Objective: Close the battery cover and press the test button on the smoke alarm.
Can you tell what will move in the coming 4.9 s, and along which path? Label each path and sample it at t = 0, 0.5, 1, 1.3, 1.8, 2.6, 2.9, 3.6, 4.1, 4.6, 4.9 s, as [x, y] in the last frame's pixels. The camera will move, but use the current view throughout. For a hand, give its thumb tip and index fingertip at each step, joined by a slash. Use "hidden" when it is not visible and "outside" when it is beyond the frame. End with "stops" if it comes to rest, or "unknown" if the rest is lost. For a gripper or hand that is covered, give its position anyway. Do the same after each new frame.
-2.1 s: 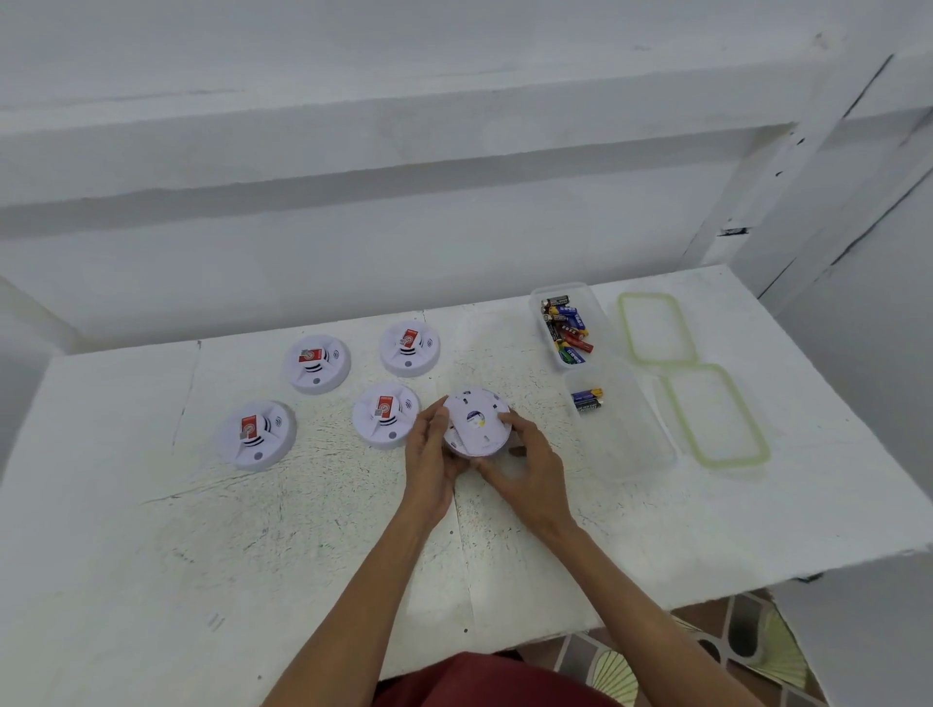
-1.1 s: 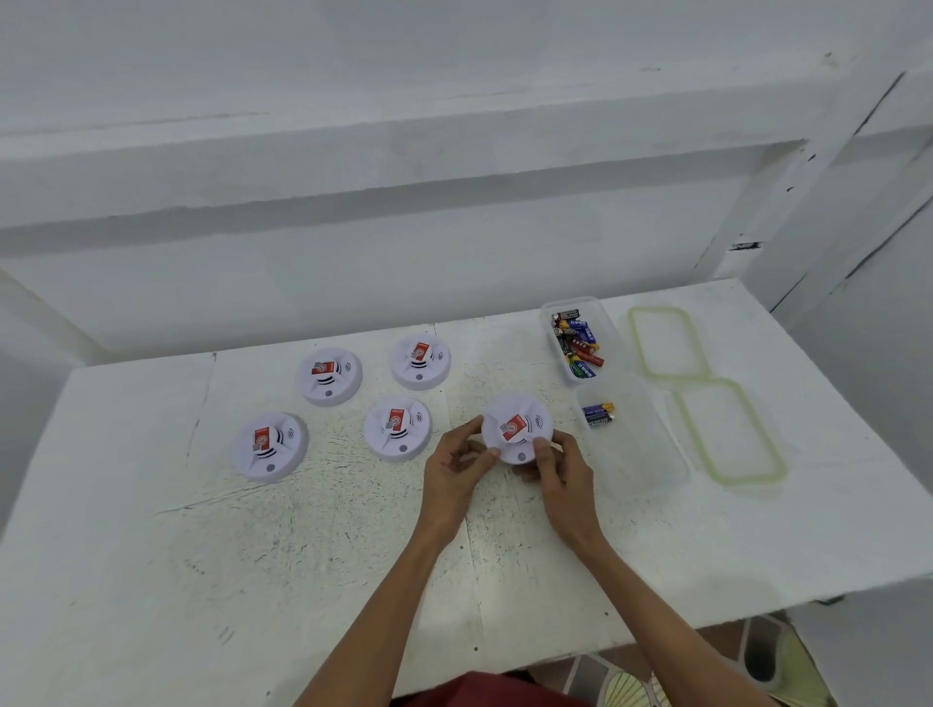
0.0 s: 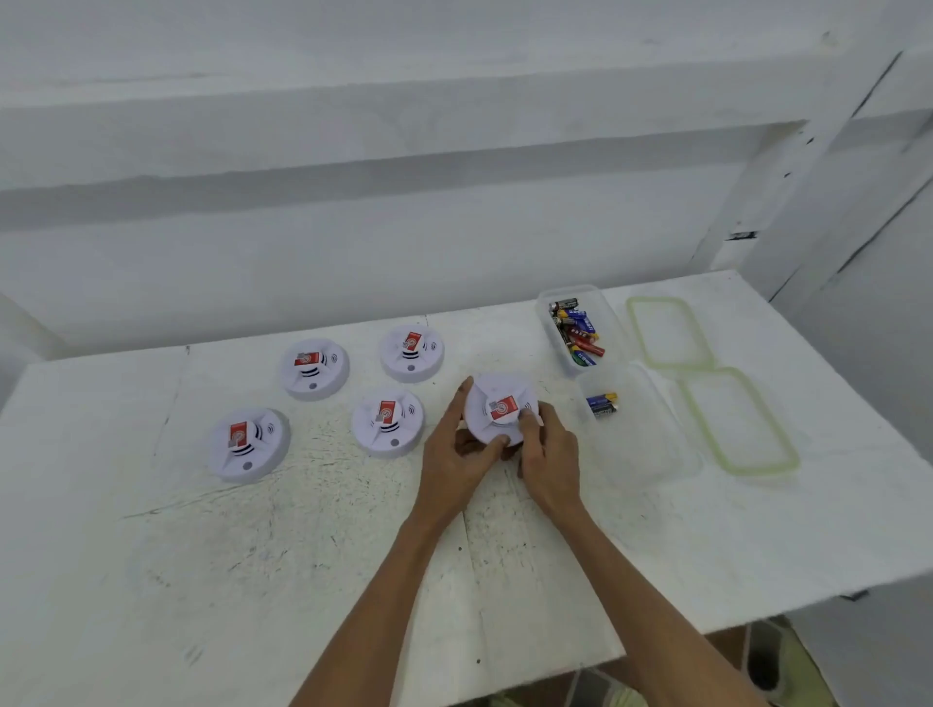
left hand: [502, 431]/[469, 381] [496, 435]/[463, 386] [492, 432]/[463, 384] [494, 432]/[462, 384] [468, 413]/[464, 384] [467, 412]/[463, 384] [466, 412]/[462, 385] [463, 413]/[460, 384] [465, 413]/[462, 384] [467, 416]/[464, 388] [464, 424]/[456, 393]

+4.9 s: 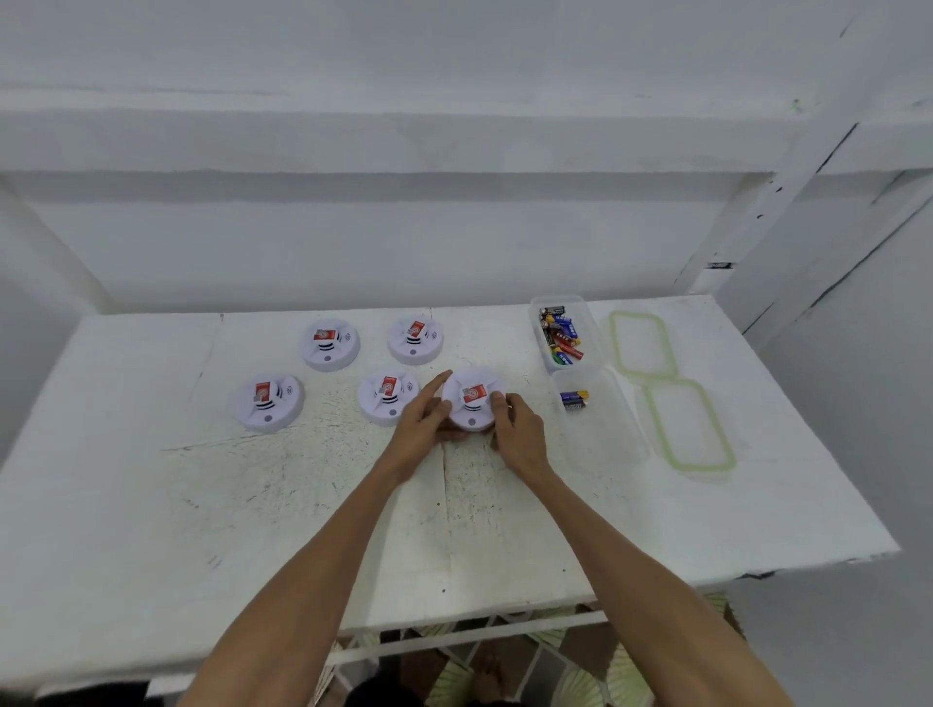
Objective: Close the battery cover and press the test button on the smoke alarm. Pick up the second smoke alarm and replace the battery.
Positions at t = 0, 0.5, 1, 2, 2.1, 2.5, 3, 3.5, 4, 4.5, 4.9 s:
white round smoke alarm: [472, 398] [474, 384] [328, 340] [233, 346] [236, 347] [244, 347] [237, 350] stops
white round smoke alarm: [329, 344] [329, 344] [329, 344] [329, 344] [329, 344] [329, 344] [327, 343] [325, 334] [333, 320] [368, 330] [413, 336]
white battery cover plate: hidden hidden hidden hidden hidden hidden hidden hidden hidden [366, 332] [412, 336]
left hand: [453, 402]/[449, 376] [449, 380]/[452, 352] [293, 346]/[303, 322] [213, 367]/[210, 340] [221, 371]/[219, 346] [252, 344]/[232, 306] [298, 371]/[301, 355] [297, 350]/[304, 326] [303, 332]/[306, 306] [342, 317]/[347, 301] [392, 338]/[397, 299]
right hand: [498, 394]/[492, 417] [496, 381]/[485, 399] [344, 331]/[360, 340] [257, 357]/[259, 364] [261, 358]/[262, 366] [282, 338]/[280, 333] [331, 357]/[353, 339] [321, 358]/[342, 334] [335, 328]/[358, 313] [398, 325]/[397, 339] [441, 333]/[444, 333]

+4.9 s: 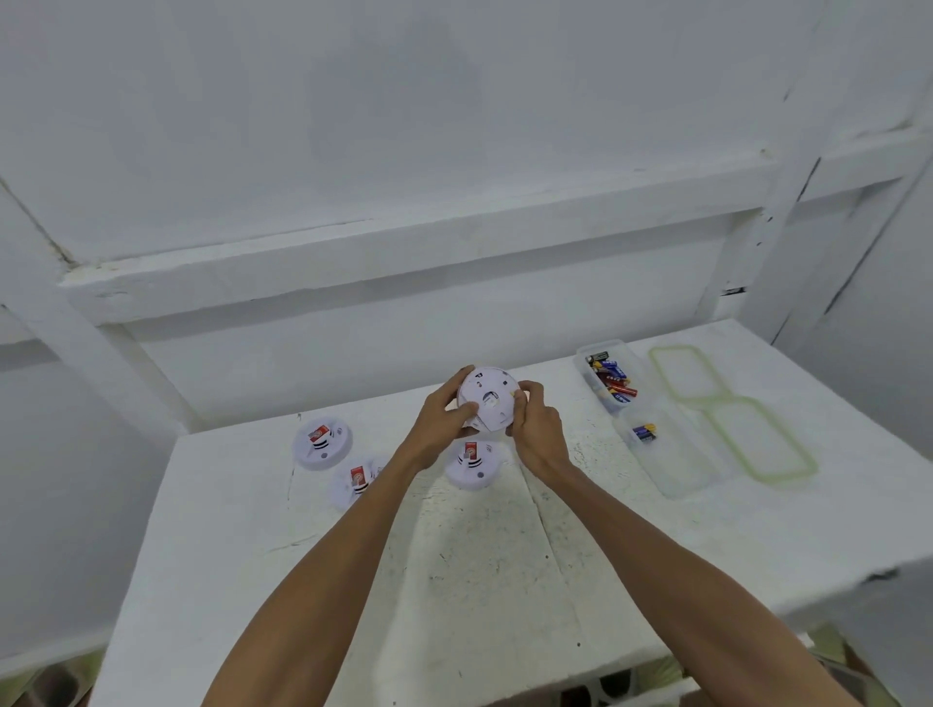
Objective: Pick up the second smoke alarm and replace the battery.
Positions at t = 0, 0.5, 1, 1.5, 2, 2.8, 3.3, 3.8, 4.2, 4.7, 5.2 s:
white round smoke alarm: [490, 398] [531, 414] [557, 445] stops
white battery cover plate: [491, 398] [532, 412] [558, 443] [559, 440] [559, 442] [559, 444] [559, 441] [600, 456] [595, 459] [597, 454] hidden
left hand: [474, 402]/[471, 368] [516, 412]/[515, 398] [545, 454]/[541, 438] [535, 441]/[544, 434] [533, 441]/[545, 437] [531, 444]/[540, 437] [529, 441]/[541, 441] [525, 444]/[540, 443] [522, 443]/[536, 444] [542, 453]/[540, 437] [545, 455]/[541, 436]
right hand: [519, 390]/[517, 390] [558, 405]/[557, 405] [548, 458]/[578, 436] [548, 460]/[574, 431] [550, 461]/[572, 431] [550, 466]/[579, 443] [572, 438]/[580, 445] [622, 462]/[615, 454] [598, 474]/[605, 451] [596, 480]/[600, 452] [563, 437]/[562, 426]

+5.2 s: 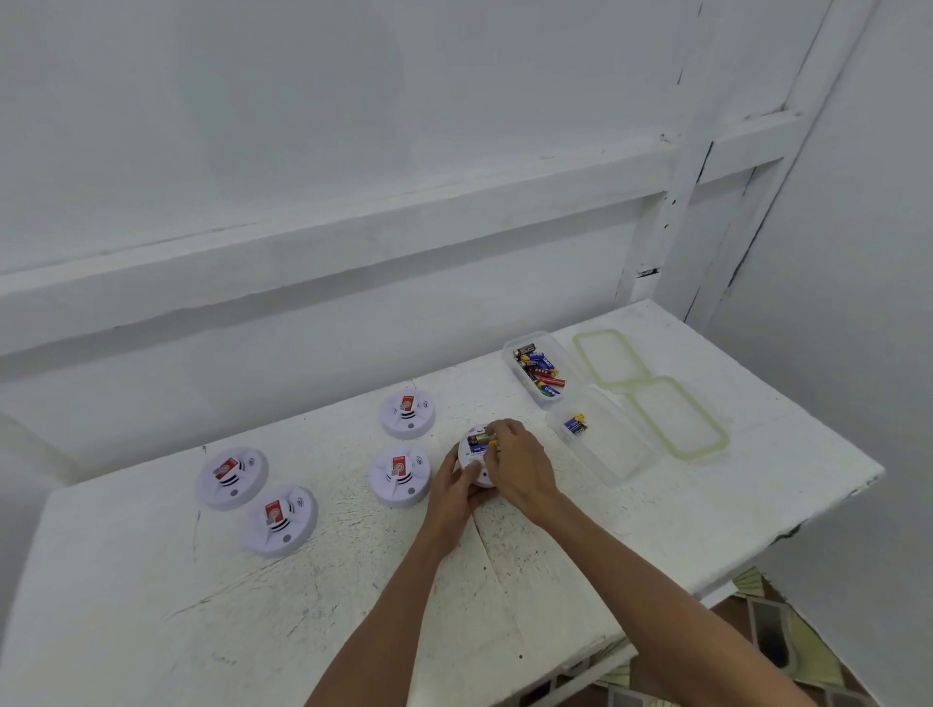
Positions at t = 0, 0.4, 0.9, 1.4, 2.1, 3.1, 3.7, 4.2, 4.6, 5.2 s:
right hand: [492, 442]/[491, 429] [468, 430]/[493, 430] [490, 425]/[494, 429] [483, 437]/[496, 432] [466, 440]/[484, 424] [467, 442]/[500, 428] [461, 444]/[481, 432] [474, 435]/[490, 420] [502, 438]/[503, 433] [471, 443]/[499, 425]

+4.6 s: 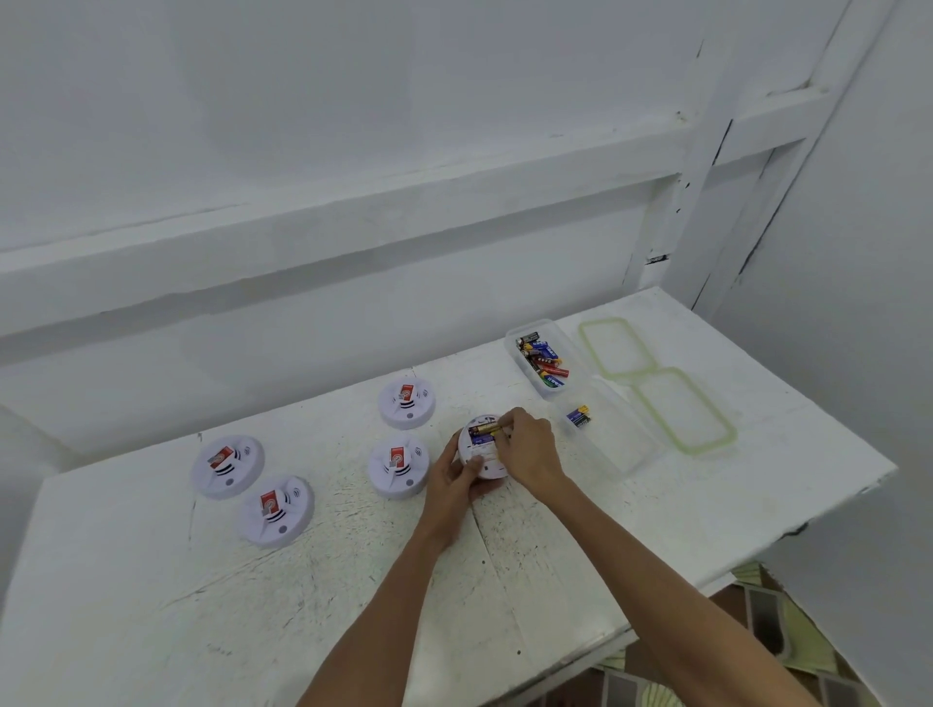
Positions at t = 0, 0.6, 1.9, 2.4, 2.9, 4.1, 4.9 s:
black and gold battery: [484, 429] [484, 428] [486, 418] [611, 398] [596, 425] [587, 425] [587, 425]
right hand: [504, 431]/[504, 425] [471, 435]/[501, 417] [493, 414]/[491, 411] [609, 407]/[606, 391] [594, 427]/[603, 417] [510, 424]/[513, 434] [496, 416]/[507, 440]

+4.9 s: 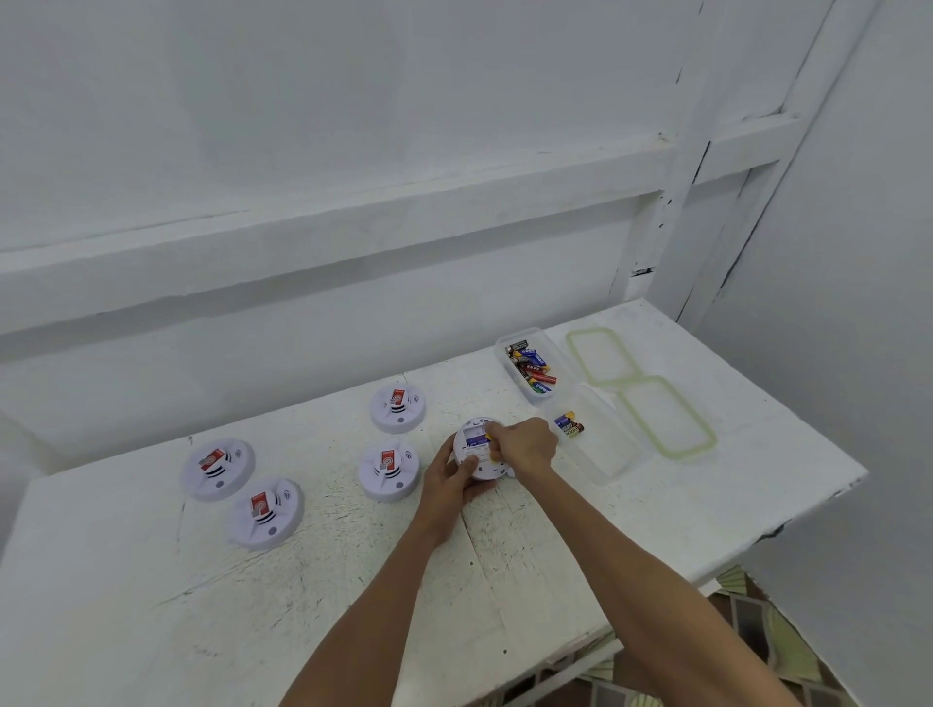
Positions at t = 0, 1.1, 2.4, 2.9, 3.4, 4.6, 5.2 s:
white round smoke alarm: [481, 449] [482, 448] [482, 447] [482, 444] [483, 442] [473, 426] [471, 426]
blue and yellow battery: [478, 440] [490, 427] [581, 428] [580, 432] stops
dark AA battery: hidden hidden hidden hidden hidden [514, 353] [475, 395]
left hand: [475, 458]/[468, 434] [474, 457]/[470, 434] [474, 458]/[470, 435] [473, 456]/[467, 436] [473, 453]/[466, 434] [465, 436]/[456, 419] [466, 436]/[457, 419]
right hand: [485, 420]/[496, 444] [495, 411]/[499, 406] [575, 434]/[586, 425] [580, 413]/[575, 412] [562, 370]/[556, 363] [526, 345]/[523, 349] [481, 378]/[485, 384]

